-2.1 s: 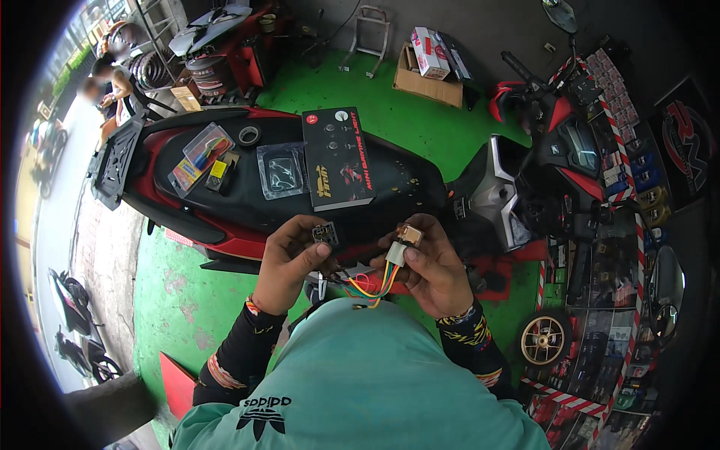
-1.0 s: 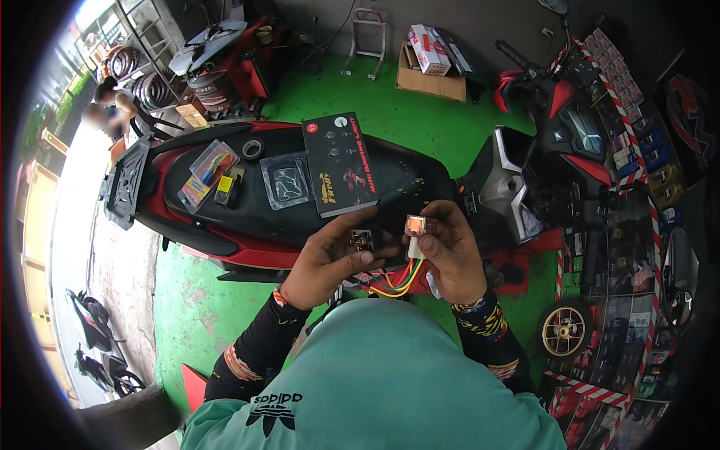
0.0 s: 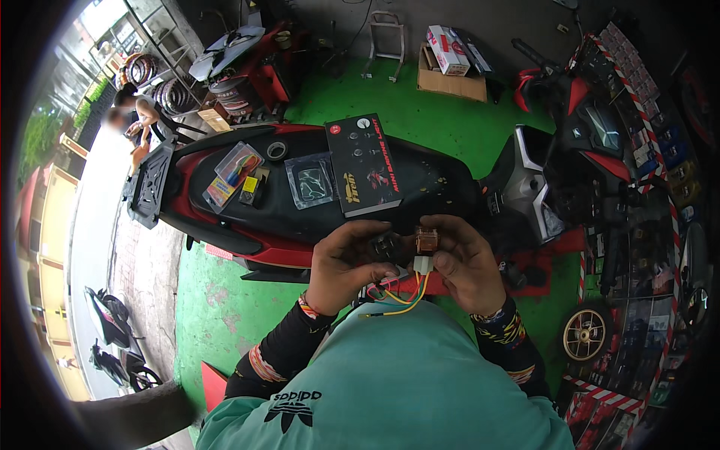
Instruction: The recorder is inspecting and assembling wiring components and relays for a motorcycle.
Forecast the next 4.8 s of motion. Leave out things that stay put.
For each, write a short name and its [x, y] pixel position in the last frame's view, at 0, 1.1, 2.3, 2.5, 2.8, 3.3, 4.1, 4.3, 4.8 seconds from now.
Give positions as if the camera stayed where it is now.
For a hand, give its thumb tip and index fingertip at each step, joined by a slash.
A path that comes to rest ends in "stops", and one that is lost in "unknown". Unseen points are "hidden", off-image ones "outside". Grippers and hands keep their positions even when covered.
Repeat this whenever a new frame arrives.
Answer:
black cube relay: [386, 245] [383, 232] [395, 231] [396, 232] [397, 236] [396, 242] [388, 240] [381, 240] [363, 238]
copper-coil relay with white connector and wires: [425, 251] [425, 248] [420, 248] [419, 249] [420, 251] [418, 262] [410, 255] [404, 254] [384, 251]
left hand: [394, 274]/[386, 226] [380, 248]/[371, 206] [391, 241]/[395, 219] [391, 242]/[398, 222] [393, 246]/[398, 226] [389, 264]/[398, 234] [379, 258]/[393, 239] [373, 252]/[386, 242] [359, 246]/[366, 239]
right hand: [431, 259]/[421, 223] [436, 244]/[420, 218] [428, 244]/[417, 222] [426, 246]/[418, 221] [427, 253]/[419, 222] [423, 271]/[417, 233] [410, 262]/[403, 231] [404, 257]/[396, 234] [387, 249]/[375, 237]

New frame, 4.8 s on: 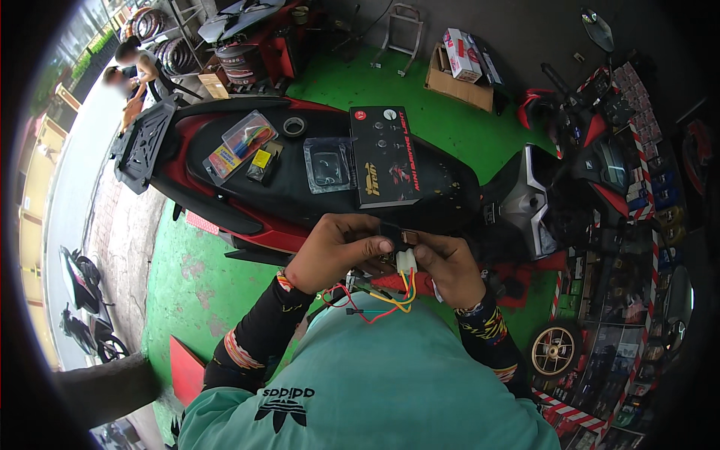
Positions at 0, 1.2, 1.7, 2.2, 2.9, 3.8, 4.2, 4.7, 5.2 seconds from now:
black cube relay: [390, 235] [312, 220] [303, 228] [288, 235] [280, 234] hidden hidden hidden hidden
copper-coil relay with white connector and wires: [407, 251] [329, 226] [316, 230] [304, 235] [299, 239] [293, 155] [296, 176] [293, 157] [293, 157]
clear hinged socket blister pack: [240, 146] [240, 146] [240, 146] [240, 146] [240, 146] [248, 143] [234, 150] [224, 172] [240, 172]
printed ceramic socket card: [231, 155] [231, 155] [231, 155] [231, 155] [231, 155] [241, 150] [228, 159] [229, 177] [242, 172]
left hand: [390, 244]/[390, 236] [313, 243]/[311, 217] [302, 250]/[297, 222] [295, 257]/[286, 234] [290, 249]/[277, 229] [240, 183]/[223, 150] [225, 185]/[211, 160] [192, 206]/[225, 196] [193, 209]/[212, 189]
right hand: [413, 249]/[398, 234] [327, 235]/[336, 205] [300, 247]/[313, 216] [291, 249]/[302, 226] [289, 236]/[298, 221] [289, 160]/[294, 141] [292, 164]/[296, 144] [272, 161]/[270, 136] [282, 146]/[289, 148]

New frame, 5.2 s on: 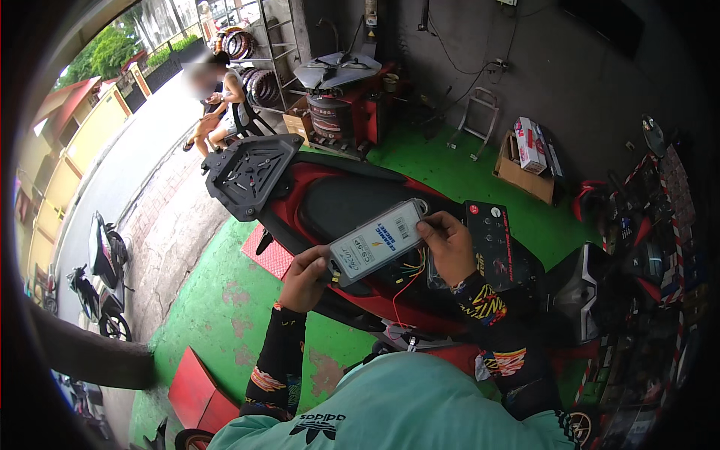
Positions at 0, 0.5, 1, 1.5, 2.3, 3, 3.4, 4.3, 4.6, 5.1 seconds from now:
clear hinged socket blister pack: [378, 240] [379, 269] [364, 257] [336, 260] [345, 282] [507, 332] [534, 355] [543, 366] [542, 366] [540, 357]
printed ceramic socket card: [378, 240] [380, 269] [366, 257] [338, 260] [342, 282] [504, 333] [534, 355] [547, 367] [547, 366] [545, 358]
empty clear plastic blister tray: hidden hidden hidden [436, 279] [564, 264] hidden hidden hidden hidden hidden
left hand: [318, 260]/[336, 245] [387, 330]/[364, 238] [378, 295]/[331, 229] [344, 299]/[292, 234] [294, 312]/[270, 232] [479, 373]/[454, 271] [509, 393]/[518, 333] [529, 396]/[559, 337] [526, 396]/[560, 336] [533, 390]/[546, 338]
right hand: [418, 226]/[421, 228] [413, 242]/[405, 248] [414, 265]/[410, 261] [456, 269]/[459, 259] [572, 276]/[573, 263] [482, 395]/[478, 397] [528, 357]/[519, 363] [539, 372]/[527, 365] [538, 373]/[527, 366] [532, 371]/[533, 364]

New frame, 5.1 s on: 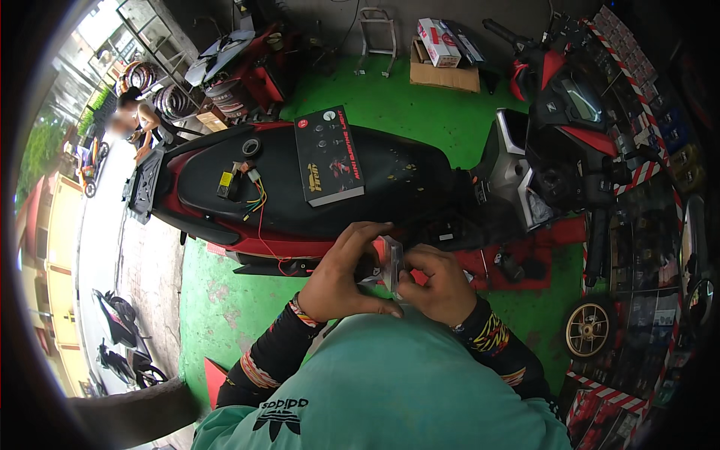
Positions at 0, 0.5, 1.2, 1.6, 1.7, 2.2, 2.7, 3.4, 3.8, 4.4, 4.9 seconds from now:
clear hinged socket blister pack: [386, 264] [387, 249] [407, 240] [415, 243] [414, 246] [413, 287] [435, 267] [409, 272] [422, 239] [405, 245] [424, 240]
printed ceramic socket card: [394, 264] [393, 249] [414, 243] [421, 245] [419, 249] [414, 294] [391, 279] [394, 281] [389, 276] [391, 295] [445, 315]
blue ceramic relay socket with wires: hidden hidden [405, 248] [404, 250] [403, 256] hidden hidden hidden hidden [384, 276] [398, 273]
left hand: [401, 311]/[394, 237] [393, 273]/[381, 270] [412, 298]/[403, 297] [421, 303]/[395, 291] [416, 308]/[395, 297] [396, 333]/[383, 335] [357, 296]/[350, 308] [359, 294]/[371, 294] [369, 300]/[361, 308] [341, 284]/[342, 296] [367, 277]/[365, 291]
right hand: [399, 283]/[402, 274] [402, 288]/[405, 277] [411, 303]/[419, 290] [411, 304]/[418, 294] [411, 310]/[418, 298] [443, 334]/[448, 326] [513, 268]/[510, 275] [412, 291]/[431, 241] [385, 303]/[410, 236] [403, 299]/[414, 270] [414, 283]/[403, 261]

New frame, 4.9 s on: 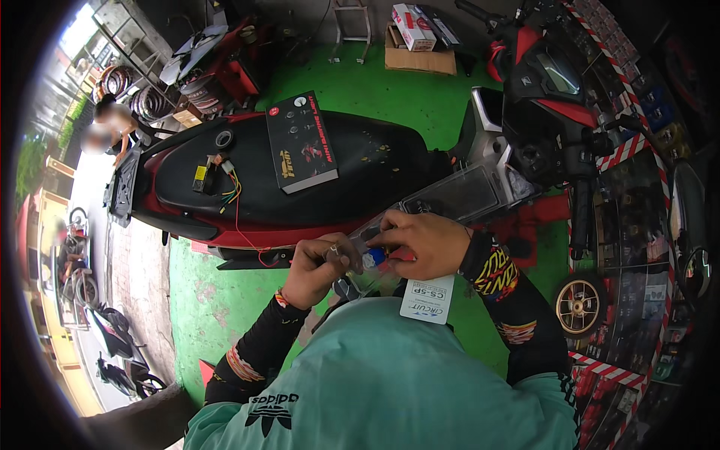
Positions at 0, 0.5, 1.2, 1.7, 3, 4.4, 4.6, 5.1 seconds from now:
clear hinged socket blister pack: [399, 219] [422, 235] [428, 276] hidden hidden hidden hidden hidden
printed ceramic socket card: [428, 296] [447, 293] [460, 291] [458, 229] hidden hidden hidden hidden
blue ceramic relay socket with wires: [376, 255] [458, 222] [480, 285] [499, 260] [458, 264] [435, 251] [440, 250] [470, 243]
left hand: [343, 261]/[343, 275] [368, 254]/[371, 264] [424, 278]/[410, 280] [433, 272]/[428, 277] [431, 287]/[437, 271] [425, 253]/[424, 257] [422, 267]/[424, 274] [393, 286]/[389, 286]
right hand: [393, 264]/[380, 243] [463, 236]/[454, 215] [478, 282]/[483, 287] [496, 258]/[496, 257] [450, 269]/[443, 255] [443, 264]/[446, 238] [442, 266]/[435, 250] [470, 257]/[474, 238]

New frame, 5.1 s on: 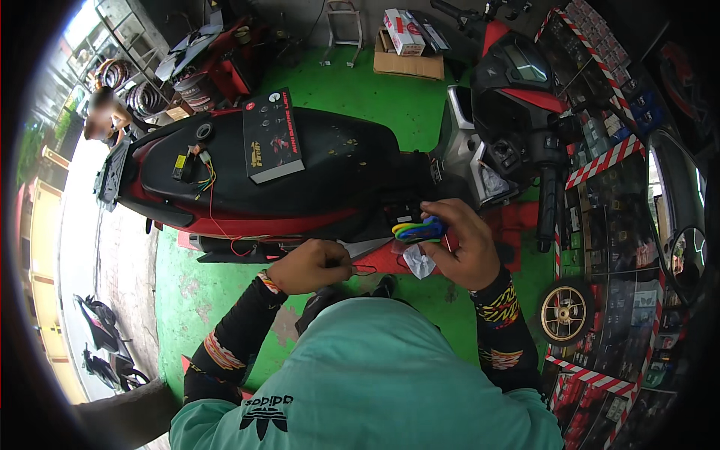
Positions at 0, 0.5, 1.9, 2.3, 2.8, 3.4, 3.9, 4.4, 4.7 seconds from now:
black cube relay: hidden hidden hidden hidden hidden hidden hidden [355, 232] [353, 248]
blue ceramic relay socket with wires: [424, 229] [442, 260] [427, 244] [402, 254] [434, 231] [434, 215] [449, 205] [403, 256] [403, 265]
left hand: [351, 275]/[347, 275] [406, 276]/[405, 245] [367, 262]/[363, 246] [375, 268]/[382, 226] [397, 258]/[406, 245] [413, 279]/[413, 272] [365, 248]/[370, 242] [357, 244]/[362, 217] [341, 259]/[350, 227]
right hand: [426, 245]/[426, 224] [425, 276]/[443, 248] [424, 254]/[424, 233] [401, 268]/[405, 232] [432, 247]/[423, 218] [456, 214]/[431, 198] [462, 196]/[436, 191] [396, 273]/[405, 239] [397, 286]/[401, 247]

